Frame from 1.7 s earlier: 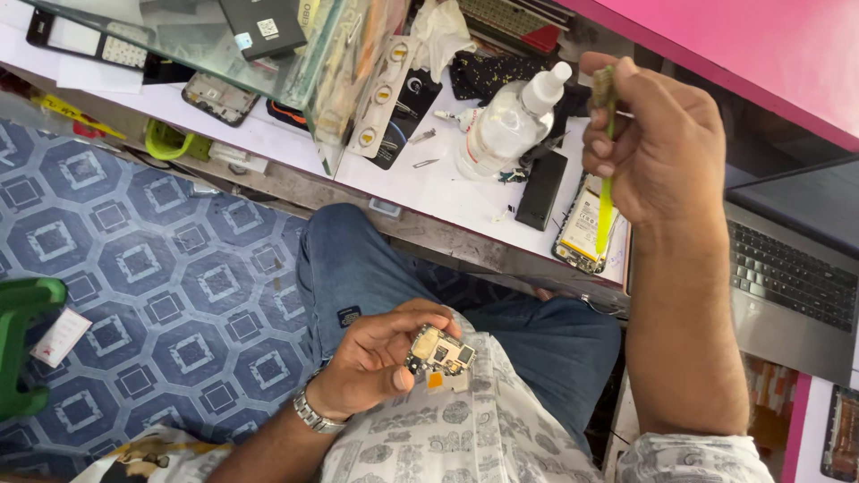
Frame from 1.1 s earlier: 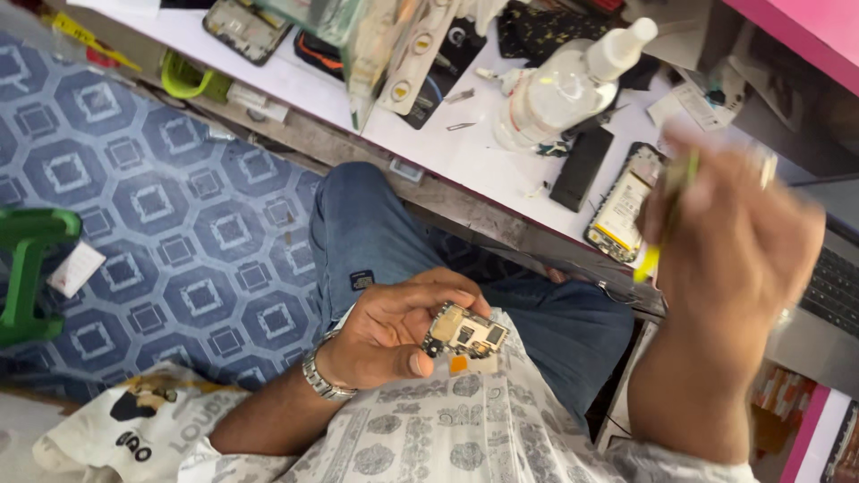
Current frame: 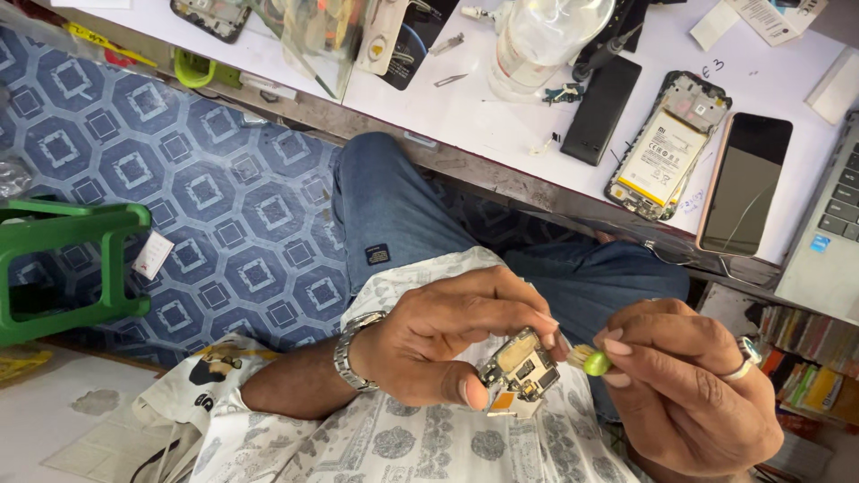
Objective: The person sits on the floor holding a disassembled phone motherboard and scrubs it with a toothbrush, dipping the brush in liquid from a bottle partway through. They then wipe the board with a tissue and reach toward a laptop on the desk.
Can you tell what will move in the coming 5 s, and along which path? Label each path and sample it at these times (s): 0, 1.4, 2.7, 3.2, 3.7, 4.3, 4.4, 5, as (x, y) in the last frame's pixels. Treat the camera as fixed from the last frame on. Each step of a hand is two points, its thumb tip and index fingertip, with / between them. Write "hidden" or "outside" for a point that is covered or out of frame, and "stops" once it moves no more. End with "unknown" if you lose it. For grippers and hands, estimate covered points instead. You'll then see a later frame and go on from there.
phone motherboard: (519, 372) (540, 368) (537, 346) (531, 344) (539, 343) (532, 346) (529, 342) (527, 337)
lime green toothbrush: (597, 364) (569, 352) (612, 349) (587, 375) (666, 424) (664, 374) (662, 371) (618, 387)
left hand: (472, 401)/(543, 322) (500, 405)/(555, 322) (478, 376)/(538, 296) (473, 376)/(532, 287) (483, 384)/(537, 291) (486, 358)/(543, 285) (482, 354)/(536, 288) (473, 353)/(535, 275)
right hand: (608, 354)/(619, 335) (571, 357)/(606, 360) (624, 349)/(629, 334) (599, 358)/(612, 347) (565, 387)/(613, 354) (578, 356)/(589, 335) (583, 361)/(589, 341) (603, 373)/(620, 328)

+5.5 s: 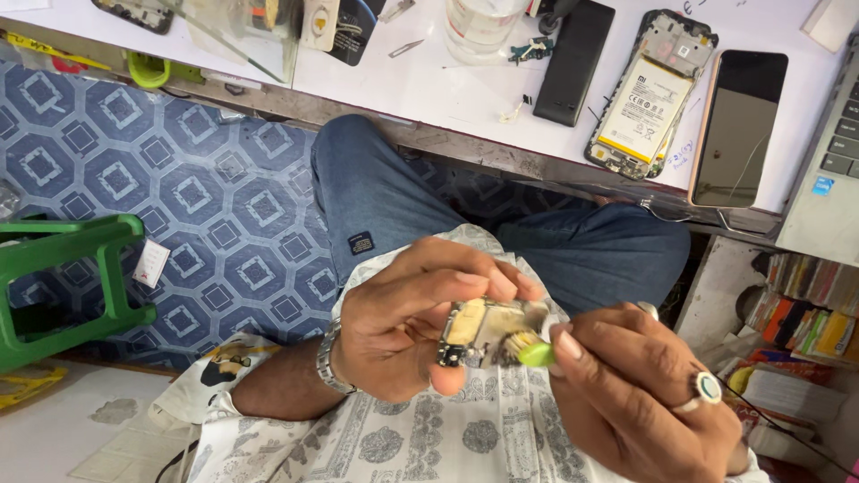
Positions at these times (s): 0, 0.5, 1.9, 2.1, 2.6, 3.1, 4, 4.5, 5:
phone motherboard: (491, 334) (475, 319) (518, 313) (510, 322) (489, 321) (435, 318) (392, 295) (466, 312) (469, 320)
lime green toothbrush: (540, 354) (559, 319) (633, 298) (613, 302) (619, 224) outside (592, 166) (535, 328) (511, 318)
left hand: (440, 385)/(480, 278) (427, 379)/(454, 265) (473, 393)/(480, 236) (472, 390)/(525, 248) (448, 393)/(498, 249) (402, 371)/(441, 257) (353, 364)/(400, 226) (423, 397)/(466, 249) (429, 404)/(458, 256)
right hand: (565, 344)/(579, 334) (575, 313)/(581, 296) (586, 321)/(573, 321) (561, 324)/(553, 314) (616, 223)/(616, 172) outside (595, 130)/(580, 107) (548, 327)/(560, 298) (543, 326)/(551, 299)

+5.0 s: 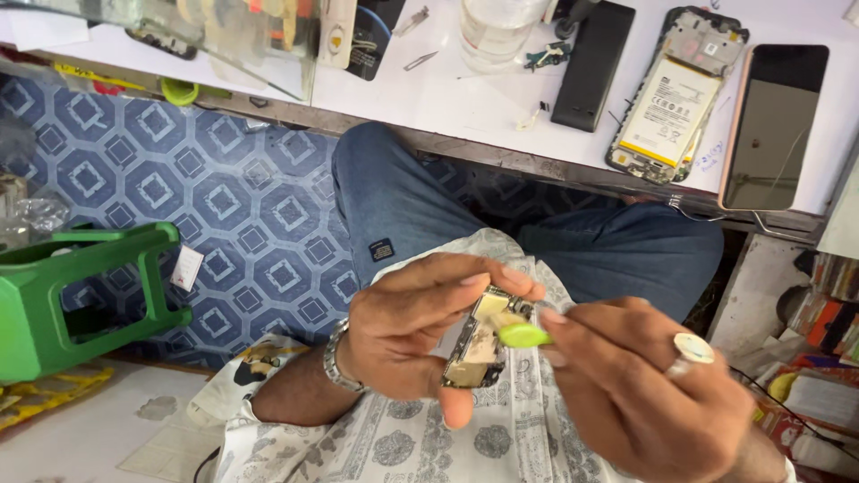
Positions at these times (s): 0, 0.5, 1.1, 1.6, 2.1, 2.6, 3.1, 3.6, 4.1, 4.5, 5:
phone motherboard: (485, 338) (482, 344) (486, 347) (485, 347) (508, 366) (511, 375) (519, 378) (514, 377) (510, 376) (515, 352) (520, 354)
lime green toothbrush: (528, 335) (523, 348) (565, 327) (590, 302) (618, 334) (575, 325) (573, 323) (566, 316) (557, 320) (646, 358) (606, 322)
left hand: (447, 421)/(472, 276) (443, 433)/(475, 287) (444, 437)/(480, 286) (444, 434)/(475, 283) (460, 455)/(506, 306) (461, 460)/(517, 324) (472, 462)/(536, 328) (472, 458)/(537, 327) (468, 457)/(535, 325) (466, 441)/(524, 300) (473, 435)/(533, 300)
right hand: (562, 342)/(568, 317) (558, 356)/(559, 343) (591, 323)/(605, 306) (618, 309)/(629, 297) (568, 357)/(560, 336) (570, 338)/(555, 314) (562, 326)/(551, 309) (561, 329)/(546, 315) (558, 329)/(541, 304) (577, 336)/(583, 314) (573, 357)/(546, 324)

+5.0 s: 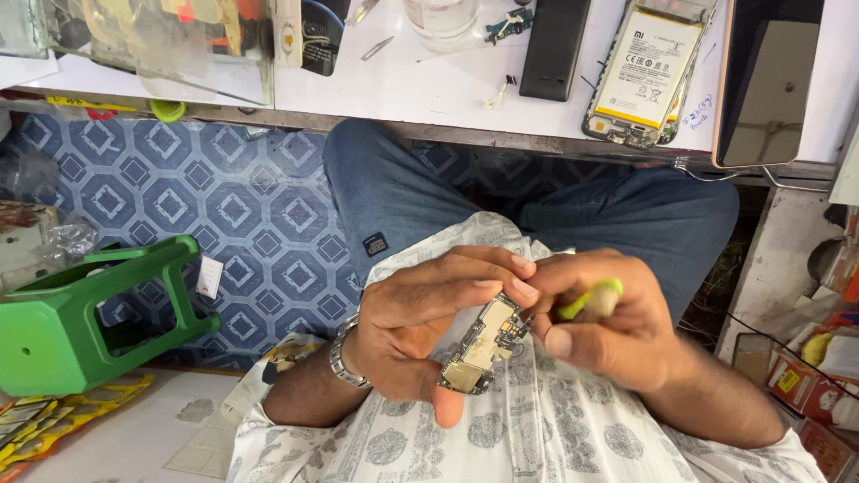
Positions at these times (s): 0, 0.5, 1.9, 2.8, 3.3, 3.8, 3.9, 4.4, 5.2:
phone motherboard: (485, 343) (481, 333) (487, 322) (482, 334) (487, 330) (480, 323) (478, 321) (476, 316) (481, 322)
lime green toothbrush: (584, 302) (600, 309) (564, 294) (563, 316) (541, 295) (511, 333) (536, 291) (530, 310) (543, 291)
left hand: (443, 429)/(492, 287) (445, 420)/(483, 275) (453, 403)/(490, 267) (446, 428)/(481, 275) (456, 417)/(491, 273) (443, 408)/(482, 263) (448, 404)/(480, 259) (438, 405)/(476, 259) (446, 411)/(483, 257)
right hand: (553, 340)/(523, 308) (561, 328)/(550, 291) (582, 308)/(531, 279) (579, 301)/(582, 284) (565, 282)/(578, 269) (531, 326)/(543, 305) (550, 292)/(563, 274) (554, 318)/(556, 309) (553, 310)/(557, 304)

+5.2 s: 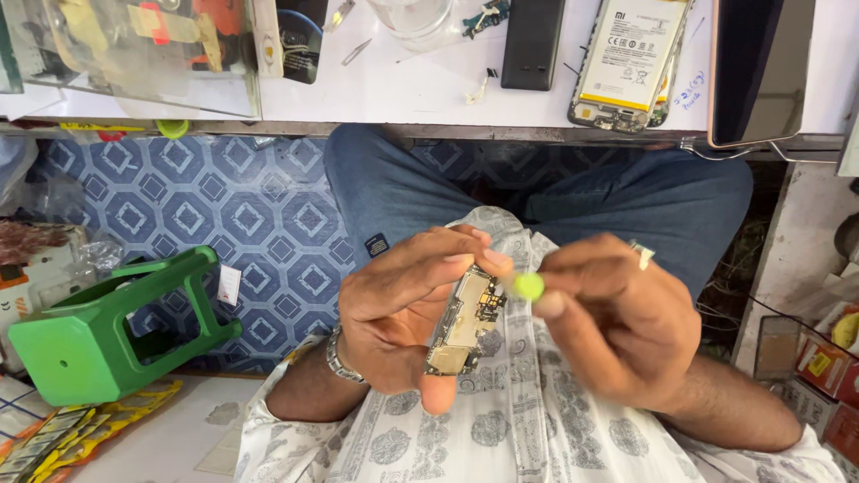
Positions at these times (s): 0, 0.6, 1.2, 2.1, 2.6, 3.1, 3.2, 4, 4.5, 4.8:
phone motherboard: (463, 321) (472, 316) (478, 317) (479, 336) (475, 337) (472, 345) (474, 350) (485, 350) (490, 360) (495, 364)
lime green toothbrush: (530, 286) (513, 322) (490, 377) (533, 299) (501, 360) (556, 362) (559, 347) (641, 383) (595, 359) (600, 366)
left hand: (432, 410)/(463, 255) (431, 408)/(463, 252) (440, 407)/(477, 249) (446, 434)/(482, 271) (444, 430)/(483, 269) (432, 444)/(475, 277) (433, 448)/(475, 279) (431, 429)/(500, 279) (431, 418)/(514, 293) (441, 422)/(519, 299)
right hand: (541, 304)/(545, 298) (539, 325)/(535, 321) (511, 382)/(531, 371) (547, 305)/(566, 291) (518, 365)/(536, 346) (562, 363)/(581, 331) (577, 332)/(599, 314) (536, 370)/(575, 298) (557, 390)/(536, 301) (558, 395)/(551, 331)

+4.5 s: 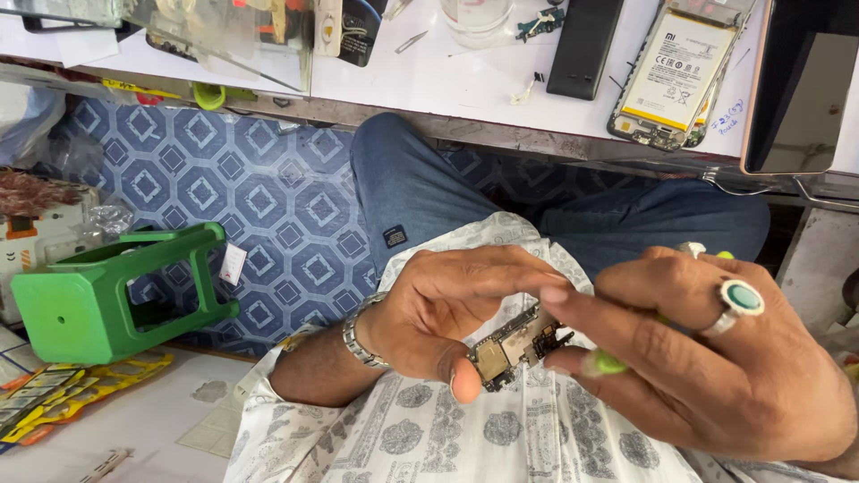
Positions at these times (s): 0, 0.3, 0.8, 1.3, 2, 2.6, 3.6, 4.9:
phone motherboard: (517, 345) (521, 349) (509, 332) (504, 338) (511, 353) (517, 355) (516, 371) (517, 369)
lime green toothbrush: (620, 354) (624, 362) (658, 357) (630, 332) (632, 299) (650, 313) (575, 321) (540, 359)
left hand: (456, 391)/(546, 283) (465, 397)/(551, 289) (444, 375)/(542, 274) (440, 405)/(532, 271) (468, 456)/(516, 287) (482, 461)/(522, 296) (476, 482)/(521, 307) (485, 475)/(534, 311)
right hand: (576, 383)/(569, 291) (577, 388)/(580, 323) (601, 459)/(564, 402) (630, 333)/(629, 287) (590, 346)/(593, 284) (592, 336)/(587, 332) (568, 333)/(555, 328) (544, 356)/(571, 338)

